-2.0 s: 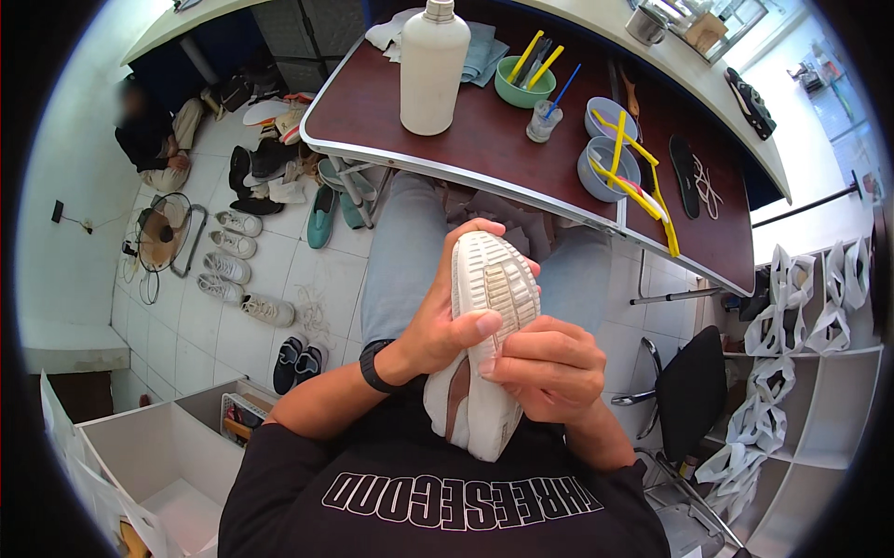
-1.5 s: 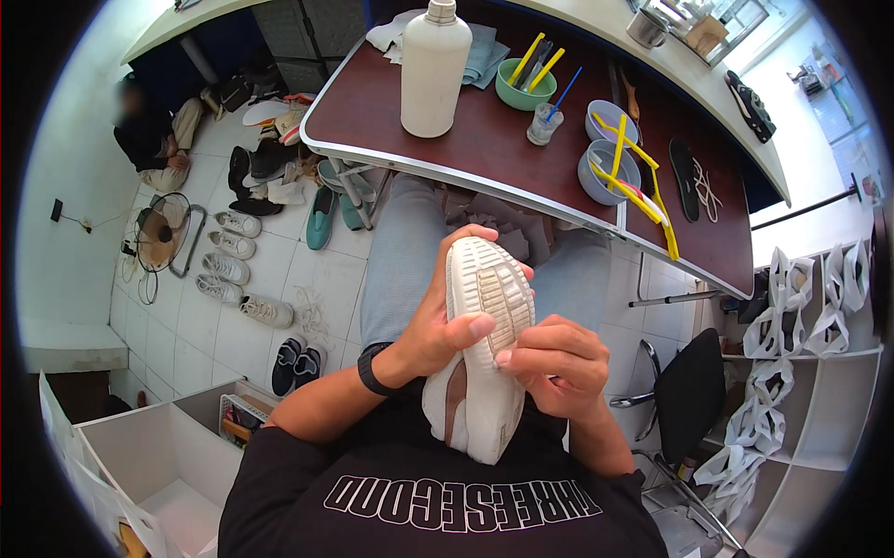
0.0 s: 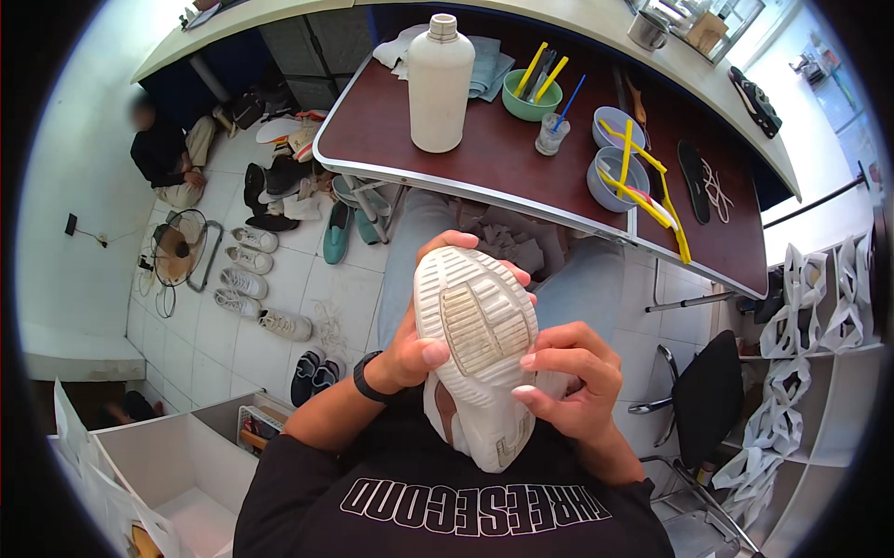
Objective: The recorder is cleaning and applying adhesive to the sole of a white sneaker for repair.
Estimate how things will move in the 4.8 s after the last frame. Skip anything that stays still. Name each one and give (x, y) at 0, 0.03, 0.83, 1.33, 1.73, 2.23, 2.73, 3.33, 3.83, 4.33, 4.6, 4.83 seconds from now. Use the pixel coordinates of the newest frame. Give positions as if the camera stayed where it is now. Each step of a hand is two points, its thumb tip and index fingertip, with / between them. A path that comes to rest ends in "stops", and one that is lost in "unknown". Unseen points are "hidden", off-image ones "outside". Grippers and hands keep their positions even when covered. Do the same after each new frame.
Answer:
small white wipe: (550, 382) (550, 382) (529, 392) (517, 395) (524, 400) hidden hidden hidden hidden hidden (515, 407) (538, 407)
right hand: (514, 380)/(529, 360) (513, 382)/(529, 361) (498, 392)/(512, 375) (493, 391)/(497, 383) (486, 396)/(496, 384) (500, 387)/(500, 378) (497, 394)/(498, 393) (505, 393)/(506, 392) (512, 382)/(515, 377) (495, 392)/(496, 391) (506, 399)/(508, 398) (525, 396)/(532, 393)

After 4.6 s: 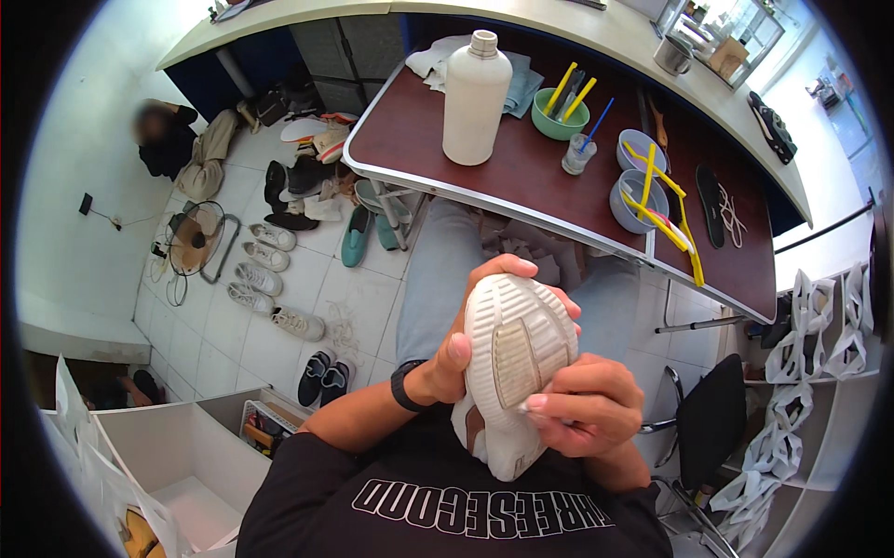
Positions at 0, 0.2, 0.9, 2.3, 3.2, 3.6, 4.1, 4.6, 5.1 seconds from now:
white sneaker: (511, 374) (515, 377) (514, 372) (529, 371) (480, 377) (485, 375) (495, 378) (485, 379) (485, 365)
small white wipe: (538, 414) (559, 415) hidden (604, 359) (554, 413) (556, 399) (586, 343) (584, 367) (582, 385)
left hand: (444, 337)/(526, 262) (429, 344)/(526, 263) (494, 340)/(546, 270) (498, 285)/(557, 267) (379, 301)/(467, 258) (385, 305)/(476, 264) (393, 314)/(488, 264) (402, 294)/(473, 263) (418, 273)/(484, 242)
right hand: (528, 406)/(533, 404) (546, 405)/(555, 401) (508, 393)/(511, 394) (529, 416)/(521, 404) (533, 405)/(545, 398) (531, 372)/(547, 365) (533, 316)/(548, 302) (495, 275)/(492, 267) (540, 371)/(548, 365)

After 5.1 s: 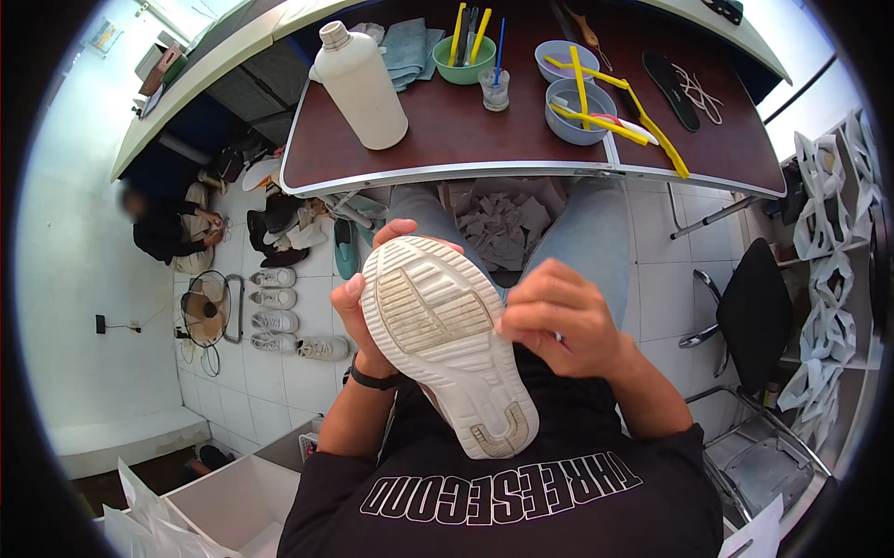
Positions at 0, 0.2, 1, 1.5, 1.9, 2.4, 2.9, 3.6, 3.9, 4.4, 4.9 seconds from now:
white sneaker: (447, 342) (446, 344) (452, 360) (446, 364) (448, 360) (452, 360) (454, 363) (450, 361) (441, 349) (450, 345) (457, 346)
small white wipe: (556, 336) (555, 337) (551, 338) (548, 339) (545, 342) (541, 345) (538, 349) hidden hidden hidden hidden
left hand: (345, 277)/(409, 220) (317, 323)/(409, 224) (353, 392)/(415, 243) (330, 399)/(405, 252) (333, 386)/(407, 242) (342, 373)/(405, 248) (352, 377)/(410, 245) (343, 365)/(404, 238) (310, 327)/(396, 232) (341, 308)/(409, 233) (367, 308)/(425, 235)
right hand: (506, 333)/(507, 325) (512, 345)/(519, 333) (515, 342)/(520, 335) (521, 324)/(530, 309) (518, 323)/(527, 311) (515, 311)/(522, 298) (509, 308)/(515, 295) (507, 303)/(512, 299) (504, 319)/(505, 312) (516, 352)/(509, 343) (531, 359)/(523, 342)

